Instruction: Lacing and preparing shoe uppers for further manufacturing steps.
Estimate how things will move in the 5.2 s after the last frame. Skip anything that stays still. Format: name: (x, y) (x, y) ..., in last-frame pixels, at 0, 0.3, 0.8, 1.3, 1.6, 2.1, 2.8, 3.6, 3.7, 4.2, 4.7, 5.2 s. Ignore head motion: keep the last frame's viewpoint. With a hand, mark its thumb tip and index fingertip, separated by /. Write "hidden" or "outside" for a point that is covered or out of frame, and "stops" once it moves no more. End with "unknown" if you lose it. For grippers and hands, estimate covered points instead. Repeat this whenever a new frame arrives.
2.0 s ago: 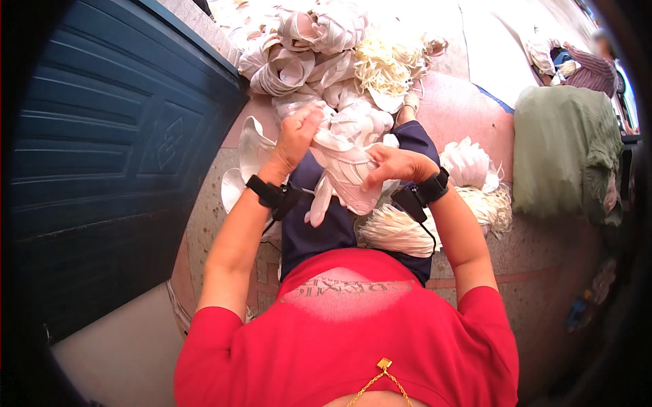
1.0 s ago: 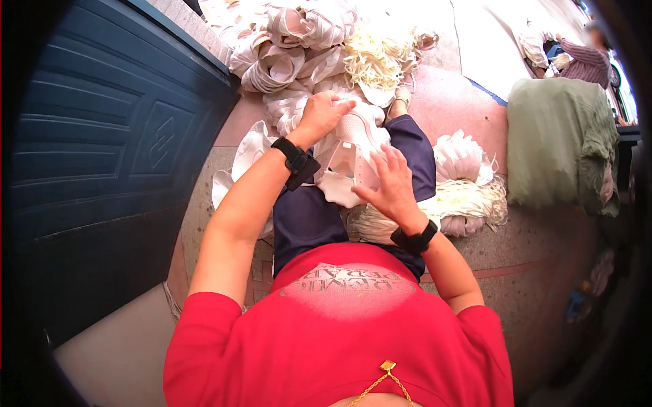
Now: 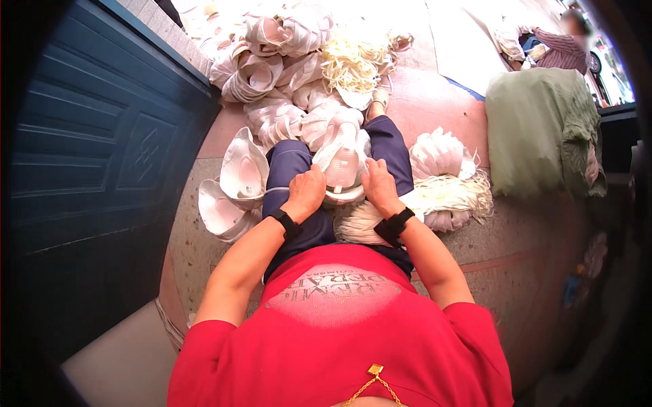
flat cream shoelace: hidden hidden hidden hidden hidden (369, 197) (381, 162) (342, 145) (342, 146) (343, 145) (340, 144) (338, 142)
left hand: (323, 175)/(314, 177) (323, 179)/(314, 180) (326, 181)/(313, 181) (336, 205)/(333, 204) (348, 226)/(348, 220) (357, 215)/(357, 214) (357, 184)/(355, 188) (338, 149)/(331, 140) (338, 149)/(331, 139) (339, 146)/(332, 139) (338, 147)/(332, 140) (313, 133)/(313, 130)
right hand: (366, 174)/(369, 160) (361, 181)/(365, 164) (355, 182)/(355, 168) (375, 223)/(370, 218) (378, 218)/(378, 219) (385, 191)/(385, 190) (354, 177)/(349, 173) (353, 147)/(354, 152) (352, 147)/(354, 151) (354, 145)/(355, 149) (351, 145)/(349, 143) (352, 151)/(356, 139)

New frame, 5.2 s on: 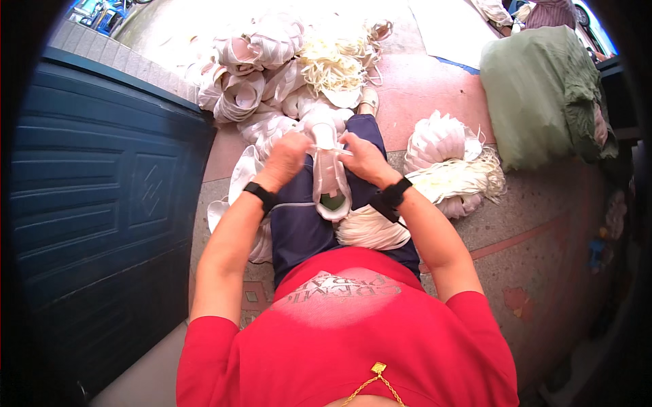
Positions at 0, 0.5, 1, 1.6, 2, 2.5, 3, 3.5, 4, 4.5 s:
flat cream shoelace: (326, 150) (324, 150) (327, 155) (337, 151) (337, 150) (335, 152) (329, 153) (339, 149) stops
left hand: (300, 146)/(299, 143) (76, 221)/(76, 215) (201, 154)/(202, 146) (332, 154)/(334, 156) (329, 153)/(331, 154) (330, 153)/(331, 154) (320, 152)/(324, 145) (336, 161)/(330, 159) (328, 158)/(325, 157) (332, 173)/(329, 172)
right hand: (342, 156)/(344, 143) (463, 150)/(457, 142) (531, 127)/(524, 118) (351, 158)/(350, 160) (345, 152)/(349, 156) (342, 150)/(346, 153) (338, 163)/(348, 158) (349, 161)/(350, 156) stops

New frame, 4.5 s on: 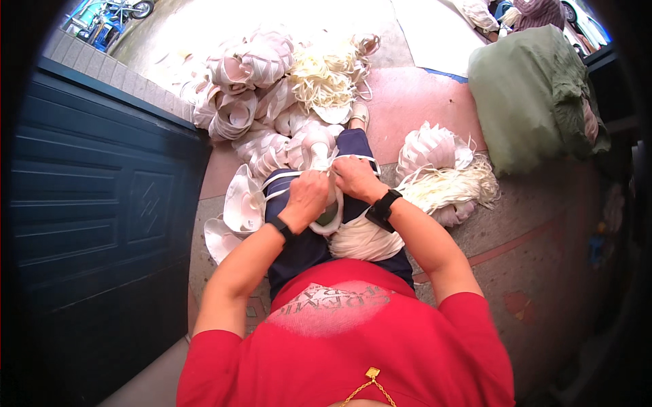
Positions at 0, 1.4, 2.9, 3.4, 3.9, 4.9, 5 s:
pale pink shoe upper: (324, 171) (321, 181) (319, 185) stops
flat cream shoelace: (330, 166) (343, 174) (323, 168) (324, 167) (326, 171) (317, 170) (317, 168)
left hand: (324, 187)/(321, 186) (319, 149)/(309, 148) (306, 167)/(309, 165) (309, 165)/(309, 164) (316, 171)/(314, 167) stops

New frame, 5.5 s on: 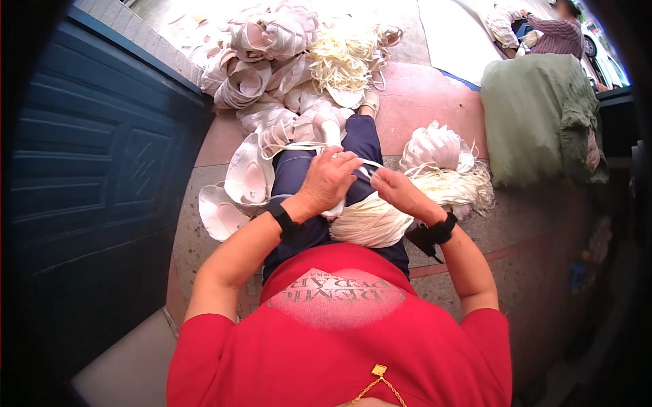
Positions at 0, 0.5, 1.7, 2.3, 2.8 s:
pale pink shoe upper: (330, 142) (330, 164) stops
flat cream shoelace: (359, 163) (330, 147) (338, 148) (352, 154) (329, 148)
left hand: (353, 175)/(359, 163) (332, 155)/(333, 159) (323, 133)/(326, 133) (338, 139)/(334, 138) (316, 142)/(317, 133)
right hand: (372, 183)/(378, 187) (338, 149)/(330, 151) (497, 116)/(492, 105) (424, 141)/(415, 137) (336, 173)/(338, 172)

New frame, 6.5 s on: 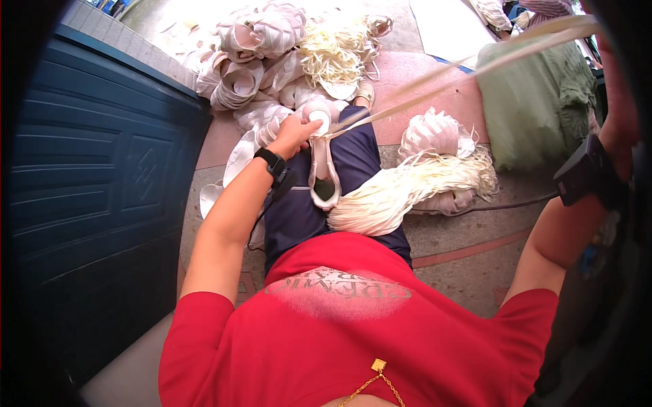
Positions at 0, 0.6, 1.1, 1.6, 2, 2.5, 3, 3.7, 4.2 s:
flat cream shoelace: hidden hidden (316, 138) (328, 140) (328, 139) (325, 140) (329, 140) (333, 140) (339, 141)
left hand: (321, 124)/(312, 131) (327, 121)/(319, 103) (154, 95)/(150, 111) (262, 124)/(260, 130) (307, 148)/(309, 156) (315, 149)/(317, 149) (316, 146)/(315, 146) (329, 156)/(318, 151) (334, 148)/(331, 139)

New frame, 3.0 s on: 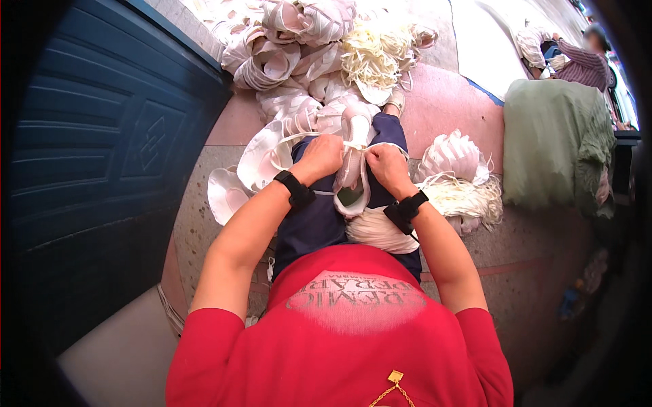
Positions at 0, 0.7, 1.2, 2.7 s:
flat cream shoelace: (354, 147) (361, 148) (368, 150) (408, 162)
left hand: (340, 151)/(337, 150) (355, 164)/(343, 156) (364, 158)/(362, 148) (372, 130)/(375, 128)
right hand: (372, 154)/(371, 156) (366, 164)/(378, 162) (373, 160)/(374, 159) (634, 172)/(629, 171)

